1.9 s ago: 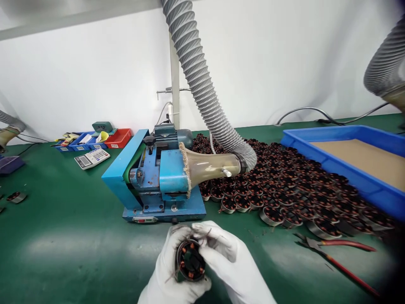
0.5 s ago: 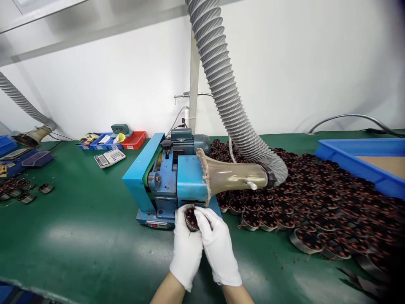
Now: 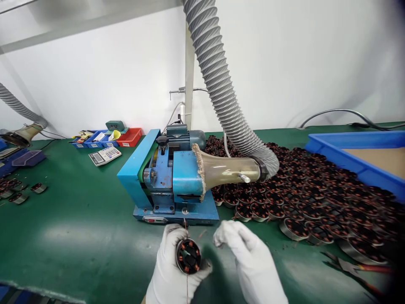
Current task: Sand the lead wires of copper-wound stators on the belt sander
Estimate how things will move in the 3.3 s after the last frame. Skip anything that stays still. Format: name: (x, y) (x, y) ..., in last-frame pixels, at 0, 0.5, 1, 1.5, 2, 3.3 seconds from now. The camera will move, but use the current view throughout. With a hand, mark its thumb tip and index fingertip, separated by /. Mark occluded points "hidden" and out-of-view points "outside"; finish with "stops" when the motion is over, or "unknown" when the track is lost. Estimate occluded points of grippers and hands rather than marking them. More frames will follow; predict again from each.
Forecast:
copper-wound stator: (188, 256) (202, 254) (190, 206) (191, 219) (127, 263) hidden
copper-wound stator: (243, 213) (243, 213) (243, 213) (243, 213) (243, 213) (205, 272)
left hand: (201, 262)/(189, 235) (204, 263)/(193, 233) (198, 214)/(188, 201) (202, 228)/(190, 208) (140, 234)/(162, 232) (222, 293)/(209, 248)
right hand: (218, 224)/(220, 244) (221, 209)/(217, 204) (192, 204)/(187, 201) (194, 213)/(189, 210) (198, 246)/(191, 244) (202, 246)/(201, 249)

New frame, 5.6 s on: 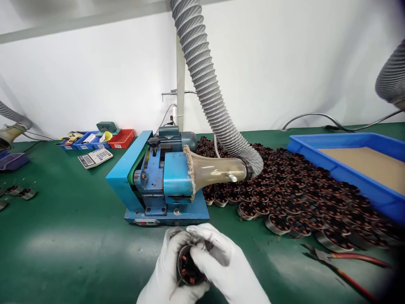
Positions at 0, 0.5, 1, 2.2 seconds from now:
copper-wound stator: (190, 265) (179, 241) (178, 214) (181, 257)
left hand: (204, 283)/(194, 238) (186, 247)/(180, 223) (185, 215)/(180, 201) (193, 264)/(179, 235)
right hand: (191, 249)/(190, 239) (185, 240)/(185, 224) (183, 206)/(177, 205) (210, 209)/(208, 204)

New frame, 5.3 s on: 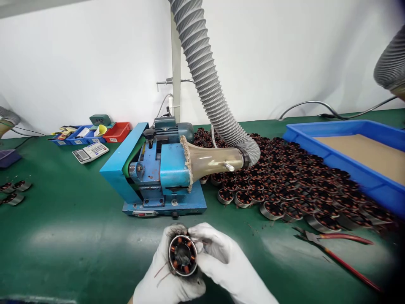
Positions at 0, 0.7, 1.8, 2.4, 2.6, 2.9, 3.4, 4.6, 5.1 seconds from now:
copper-wound stator: (183, 255) (179, 209) (179, 238) (191, 251) (184, 249) (177, 215) (176, 200) (176, 213) (178, 201)
right hand: (200, 242)/(197, 233) (177, 204)/(176, 196) (192, 248)/(188, 236) (195, 219)/(194, 215) (220, 202)/(217, 195) (176, 210)/(173, 202) (179, 199)/(174, 197) (177, 208)/(173, 202) (181, 193)/(175, 192)

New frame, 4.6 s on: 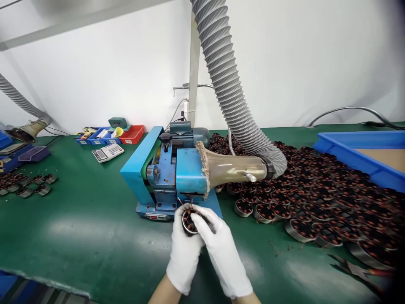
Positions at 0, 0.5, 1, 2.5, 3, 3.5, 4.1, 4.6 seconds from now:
copper-wound stator: (190, 221) (193, 209) (192, 255) hidden hidden hidden hidden hidden
copper-wound stator: (244, 208) (244, 208) (244, 208) (247, 242) (213, 269) (226, 297) (203, 256) (192, 211)
left hand: (202, 223)/(189, 208) (203, 209)/(192, 197) (189, 258)/(188, 236) (183, 280)/(183, 250) (220, 272)/(211, 243) outside/(229, 270) (208, 260)/(199, 233) (197, 211)/(190, 201)
right hand: (192, 216)/(188, 210) (197, 201)/(190, 199) (197, 266)/(197, 245) (241, 244)/(244, 251) (228, 273)/(226, 270) (228, 240)/(224, 245) (232, 228)/(227, 237) (190, 204)/(187, 202)

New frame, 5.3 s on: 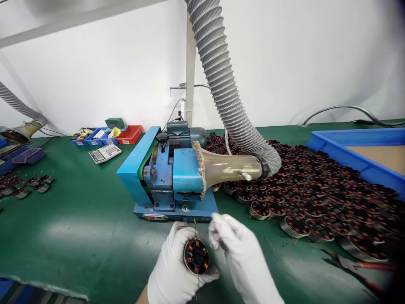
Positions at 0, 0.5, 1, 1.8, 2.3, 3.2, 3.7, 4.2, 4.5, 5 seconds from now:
copper-wound stator: (196, 256) (198, 258) (191, 210) (197, 257) (192, 220) (196, 231) (194, 248) (189, 249) (188, 220) (190, 208)
left hand: (208, 270)/(199, 241) (201, 263)/(195, 236) (195, 210)/(188, 199) (205, 273)/(201, 235) (193, 222)/(190, 207) (199, 233)/(194, 214) (206, 261)/(193, 222) (198, 260)/(190, 230) (193, 228)/(187, 208) (196, 214)/(190, 200)
right hand: (214, 213)/(217, 236) (222, 207)/(217, 204) (188, 203)/(186, 199) (236, 231)/(215, 222) (186, 216)/(186, 207) (189, 225)/(190, 216) (219, 236)/(202, 231) (223, 213)/(219, 208) (189, 216)/(187, 209) (194, 204)/(188, 200)

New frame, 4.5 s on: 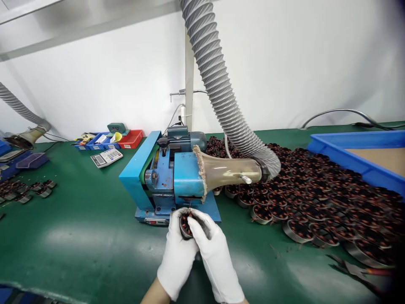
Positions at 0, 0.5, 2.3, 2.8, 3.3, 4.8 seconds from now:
copper-wound stator: (189, 225) (191, 212) hidden hidden hidden hidden
copper-wound stator: (261, 215) (261, 215) (200, 267) (202, 268) (192, 213) (202, 264)
left hand: (194, 233)/(188, 212) (197, 218)/(191, 204) (218, 296)/(203, 236) (209, 275)/(202, 243) (196, 217)/(190, 203) (208, 284)/(200, 240)
right hand: (190, 220)/(188, 213) (194, 208)/(189, 204) unknown

